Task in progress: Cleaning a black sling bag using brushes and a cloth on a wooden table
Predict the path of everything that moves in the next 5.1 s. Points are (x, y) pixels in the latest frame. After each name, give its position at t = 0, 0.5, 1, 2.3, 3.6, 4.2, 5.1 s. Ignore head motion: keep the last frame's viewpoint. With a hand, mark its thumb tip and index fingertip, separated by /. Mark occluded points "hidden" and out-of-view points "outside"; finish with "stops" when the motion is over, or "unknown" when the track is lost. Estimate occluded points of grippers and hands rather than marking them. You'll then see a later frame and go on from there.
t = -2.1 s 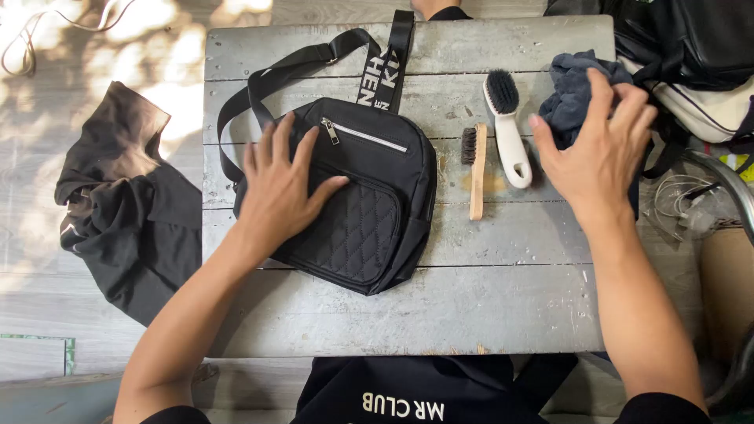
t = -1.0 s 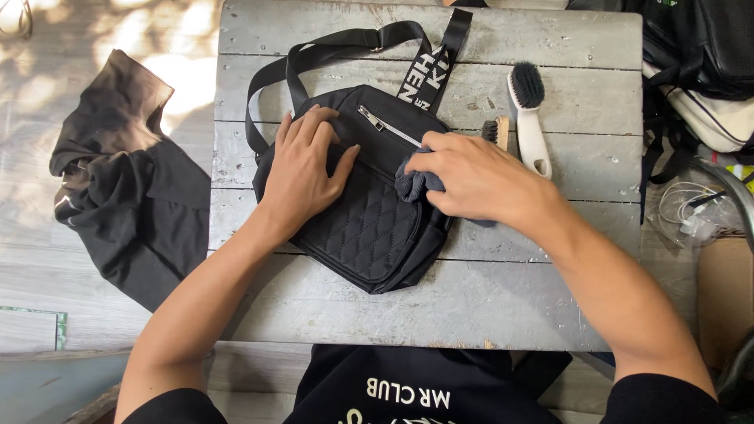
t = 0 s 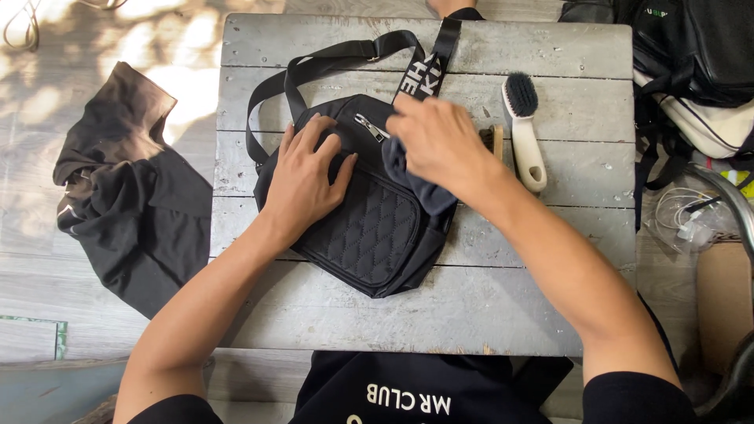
blue-gray cleaning cloth: (415, 171) (393, 158) (492, 141) (587, 106) stops
white plastic brush: (524, 131) (524, 131) (524, 131) (524, 131) (524, 131) (534, 129) (509, 133)
left hand: (354, 155)/(336, 156) (356, 158)/(338, 155) (372, 144)/(358, 122) (379, 140)/(377, 121) (352, 119)/(352, 116) (432, 244)/(428, 201) (445, 242)/(434, 210)
right hand: (422, 137)/(401, 141) (392, 131)/(383, 133) (531, 123)/(510, 98) (431, 210)/(414, 187) (434, 213)/(412, 186) (498, 180)/(527, 189) (521, 158)/(527, 138)

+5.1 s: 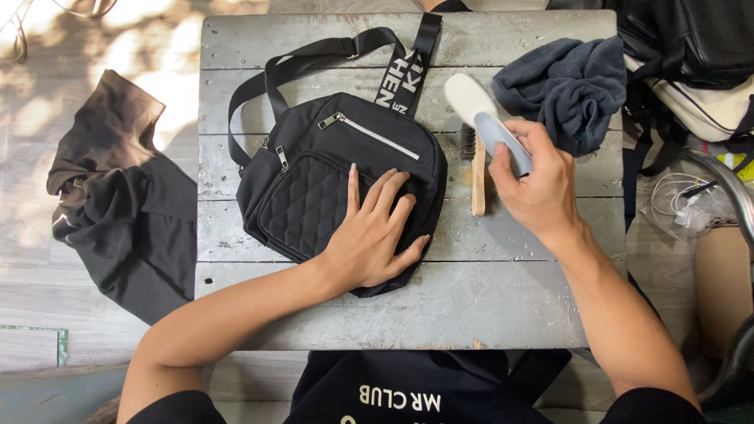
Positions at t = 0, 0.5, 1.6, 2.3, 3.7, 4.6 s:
white plastic brush: (488, 125) (409, 166) (345, 152) (327, 149) (326, 106) (432, 155)
left hand: (425, 239)/(413, 206) (428, 258)/(431, 240) (425, 263)/(429, 244) (428, 263)/(429, 244) (428, 260)/(434, 244) (429, 256)/(435, 242)
right hand: (498, 150)/(503, 129) (421, 187)/(406, 159) (363, 172)/(341, 146) (335, 164)/(319, 141) (332, 122)/(320, 99) (448, 172)/(431, 144)

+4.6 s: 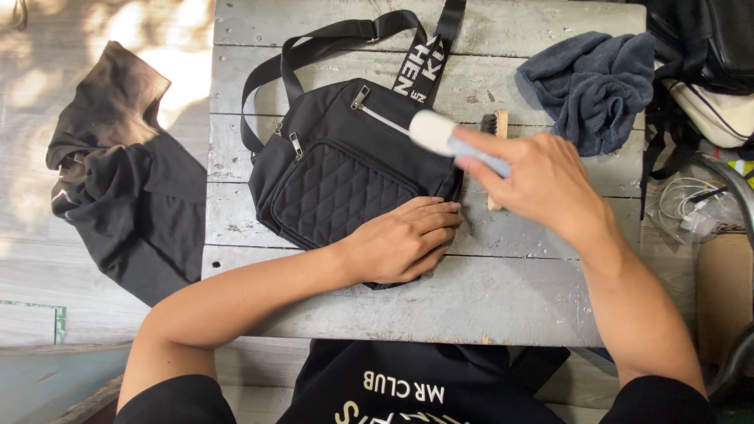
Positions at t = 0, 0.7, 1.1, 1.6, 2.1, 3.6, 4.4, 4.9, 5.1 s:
white plastic brush: (458, 145) (413, 112) (367, 102) (369, 135) (426, 162) (409, 116) (386, 147) (315, 132) (302, 138)
right hand: (473, 163)/(457, 134) (421, 131)/(409, 99) (377, 116)/(359, 87) (381, 152)/(366, 127) (435, 179)/(421, 152) (420, 135)/(404, 107) (396, 162)/(383, 144) (327, 145)/(309, 123) (316, 152)/(298, 130)

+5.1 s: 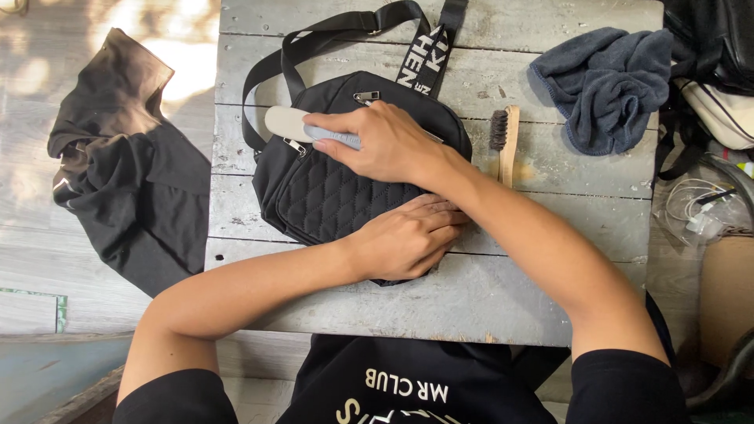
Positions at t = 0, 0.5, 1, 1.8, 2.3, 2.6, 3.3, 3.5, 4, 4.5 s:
blue-gray cleaning cloth: (606, 88) (606, 88) (606, 88) (606, 88) (606, 88) (606, 88) (606, 88) (606, 88) (608, 78) (427, 133)
white plastic brush: (311, 130) (345, 123) (466, 182) (487, 150) (489, 192) (521, 169) (552, 129) (549, 135) stops
left hand: (453, 244)/(459, 232) (451, 245)/(454, 233) (453, 242)/(460, 233) (448, 248)/(444, 247) (438, 225)/(425, 229) (441, 212)/(433, 177) (430, 177)/(437, 152) (436, 204)/(451, 175) (440, 208)/(414, 124) (443, 241)/(407, 129)
right hand: (325, 144)/(306, 121) (353, 147)/(337, 119) (480, 203)/(465, 173) (489, 173)/(475, 137) (492, 214)/(483, 181) (522, 195)/(519, 156) (537, 148)/(551, 115) (590, 102)/(643, 47) (607, 86)/(625, 54) (441, 135)/(445, 104)

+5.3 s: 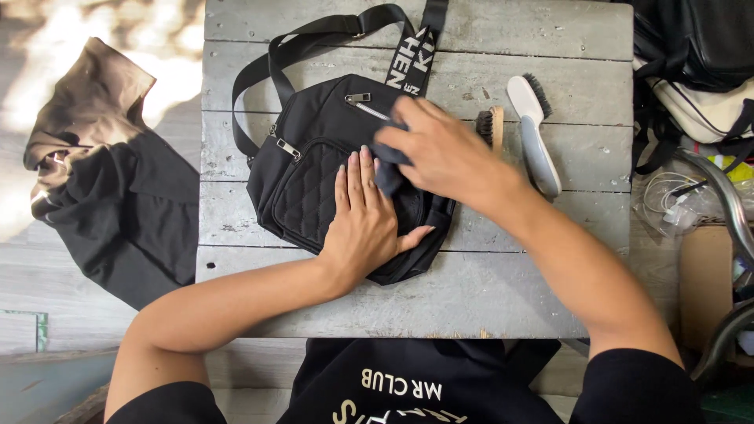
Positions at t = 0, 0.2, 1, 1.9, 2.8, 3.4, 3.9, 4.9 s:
black sling bag: (353, 177) (354, 176) (366, 177) (366, 180) (373, 178) (346, 148) (353, 145) (354, 147)
blue-gray cleaning cloth: (394, 157) (419, 175) (311, 121) (335, 119) (586, 95) stops
white plastic brush: (533, 133) (533, 133) (533, 133) (533, 133) (533, 133) (522, 142) (514, 177) (492, 160)
wooden brush: (494, 133) (494, 133) (494, 133) (494, 133) (494, 133) (511, 153) (501, 132) hidden
left hand: (433, 225)/(373, 168) (434, 226)/(380, 165) (436, 232)/(401, 174) (440, 232)/(401, 172) (410, 168)/(395, 152) (360, 123)/(339, 119) (426, 156)/(421, 114) (418, 206)/(421, 110)
right hand: (405, 170)/(383, 141) (420, 171)/(412, 150) (331, 130)/(298, 131) (360, 122)/(331, 131) (585, 93)/(602, 75) (515, 171)/(534, 152) (500, 191)/(485, 174) (480, 166)/(470, 161)

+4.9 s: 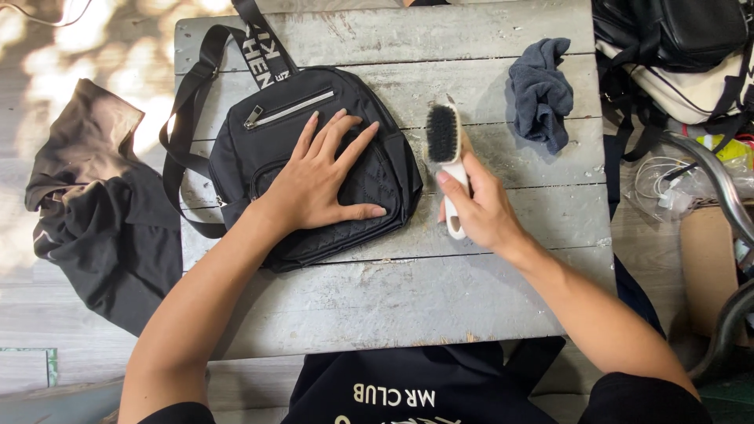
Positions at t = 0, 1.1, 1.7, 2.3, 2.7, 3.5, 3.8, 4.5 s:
white plastic brush: (449, 168) (419, 184) (403, 158) (410, 147) (421, 178) (436, 192) (479, 138) (427, 189)
left hand: (384, 219)/(377, 125) (390, 215)/(377, 127) (390, 216)/(375, 130) (392, 217)/(377, 127) (394, 219)/(378, 129) (396, 215)/(380, 127) (336, 158)/(305, 133) (357, 166)/(314, 143)
right hand: (441, 174)/(433, 170) (427, 201)/(409, 161) (409, 180)/(392, 140) (418, 165)/(412, 126) (428, 194)/(416, 153) (448, 177)/(441, 128) (476, 169)/(479, 115) (436, 209)/(420, 166)

